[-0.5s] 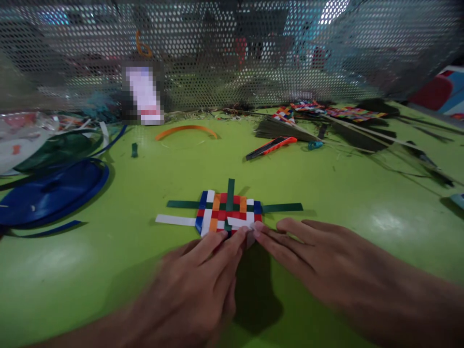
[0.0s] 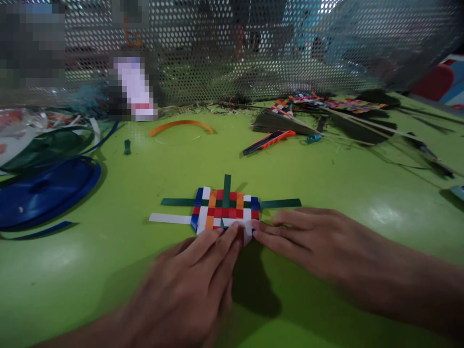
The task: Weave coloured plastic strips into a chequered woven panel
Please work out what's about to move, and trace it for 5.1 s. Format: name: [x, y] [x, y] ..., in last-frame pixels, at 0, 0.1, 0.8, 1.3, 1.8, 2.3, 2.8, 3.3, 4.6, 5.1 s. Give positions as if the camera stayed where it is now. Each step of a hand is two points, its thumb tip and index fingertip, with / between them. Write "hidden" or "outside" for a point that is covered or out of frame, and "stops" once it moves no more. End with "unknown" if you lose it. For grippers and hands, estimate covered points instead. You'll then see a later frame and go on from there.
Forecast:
left hand: [229, 269]/[244, 239] [229, 270]/[244, 240] [231, 274]/[246, 243] [228, 271]/[246, 239] [230, 266]/[248, 249] [239, 284]/[243, 252] [240, 284]/[245, 249] [242, 284]/[245, 239] [245, 287]/[244, 252] [245, 288]/[245, 261]
right hand: [290, 245]/[254, 234] [293, 243]/[254, 235] [283, 232]/[251, 234] [287, 235]/[250, 234] [282, 238]/[259, 232] [285, 229]/[253, 231] [285, 227]/[246, 232] [259, 224]/[261, 216] [247, 222]/[251, 221] [254, 224]/[252, 227]

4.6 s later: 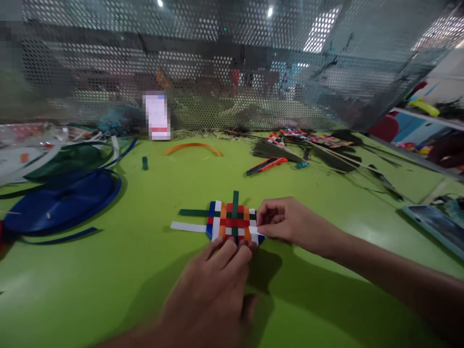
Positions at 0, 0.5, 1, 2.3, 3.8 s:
left hand: [255, 289]/[252, 258] [255, 288]/[253, 265] [258, 290]/[256, 266] [251, 285]/[253, 261] [246, 284]/[248, 241]
right hand: [255, 229]/[259, 228] [261, 232]/[260, 235] [254, 231]/[251, 233] [254, 230]/[260, 240] [282, 236]/[254, 231]

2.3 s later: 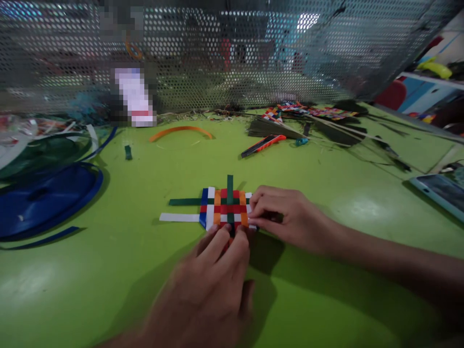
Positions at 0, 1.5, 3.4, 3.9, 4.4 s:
multicoloured chequered woven strip panel: [230, 210] [227, 209] [205, 212] [207, 217] [211, 217]
left hand: [249, 273]/[250, 248] [244, 271]/[244, 228] unknown
right hand: [249, 217]/[256, 226] [280, 219]/[250, 217] [232, 258]/[209, 265] [255, 254]/[238, 241] [274, 239]/[247, 231]

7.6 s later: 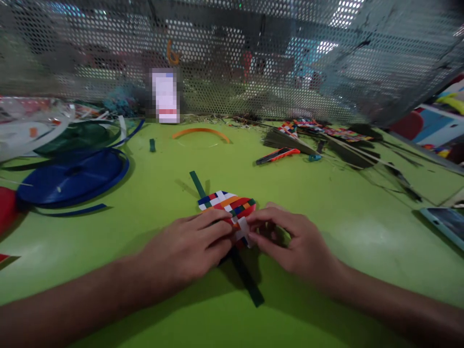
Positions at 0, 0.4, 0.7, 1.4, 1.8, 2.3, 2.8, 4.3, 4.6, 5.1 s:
multicoloured chequered woven strip panel: [228, 217] [220, 215] [220, 214] [220, 216] [221, 218] [221, 216] [220, 220] [225, 217] [206, 194] [198, 203]
left hand: [229, 248]/[233, 243] [228, 253]/[231, 255] [228, 246]/[235, 246] [230, 245]/[230, 247] [229, 244]/[228, 249] [230, 246]/[232, 244] [207, 206]/[217, 205] [210, 216]/[220, 214] [203, 197]/[206, 189] [194, 186]/[192, 192]
right hand: [252, 233]/[246, 227] [240, 223]/[234, 215] [257, 237]/[241, 219] [246, 230]/[235, 212] [255, 227]/[248, 227] [261, 238]/[242, 234] [267, 246]/[249, 244] [245, 226]/[238, 219] [257, 213]/[244, 191] [226, 202]/[235, 205]

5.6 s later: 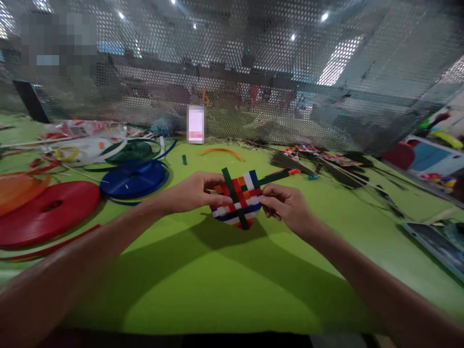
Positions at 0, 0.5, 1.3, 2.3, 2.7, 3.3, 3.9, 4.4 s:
multicoloured chequered woven strip panel: [237, 200] [235, 202] [234, 205] [243, 216] [244, 214] [242, 213] stops
left hand: [233, 201]/[235, 196] [231, 203]/[237, 196] [231, 203]/[237, 197] [233, 216]/[248, 218] [239, 223]/[251, 221] [240, 224]/[249, 218] [239, 226]/[249, 220] [236, 224]/[247, 220]
right hand: [257, 199]/[261, 206] [255, 206]/[257, 209] [250, 209]/[260, 219] [268, 231]/[260, 233] unknown

